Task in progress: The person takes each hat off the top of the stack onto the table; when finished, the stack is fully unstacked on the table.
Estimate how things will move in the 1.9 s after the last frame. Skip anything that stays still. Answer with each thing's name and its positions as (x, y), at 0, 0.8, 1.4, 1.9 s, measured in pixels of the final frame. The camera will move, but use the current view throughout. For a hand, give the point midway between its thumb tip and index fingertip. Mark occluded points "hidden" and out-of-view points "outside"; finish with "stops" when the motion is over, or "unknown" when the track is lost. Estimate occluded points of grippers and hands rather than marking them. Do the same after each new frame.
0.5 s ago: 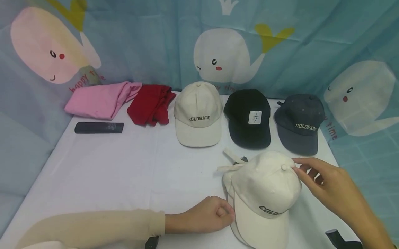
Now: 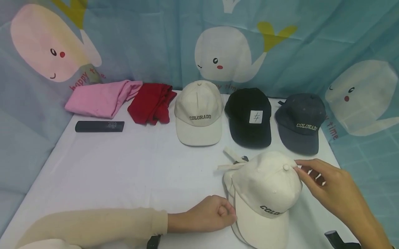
cream Colorado cap: (266, 198) (268, 196) (264, 177) hidden
left hand: (232, 221) (234, 218) (224, 199) unknown
right hand: (295, 170) (301, 167) (296, 138) unknown

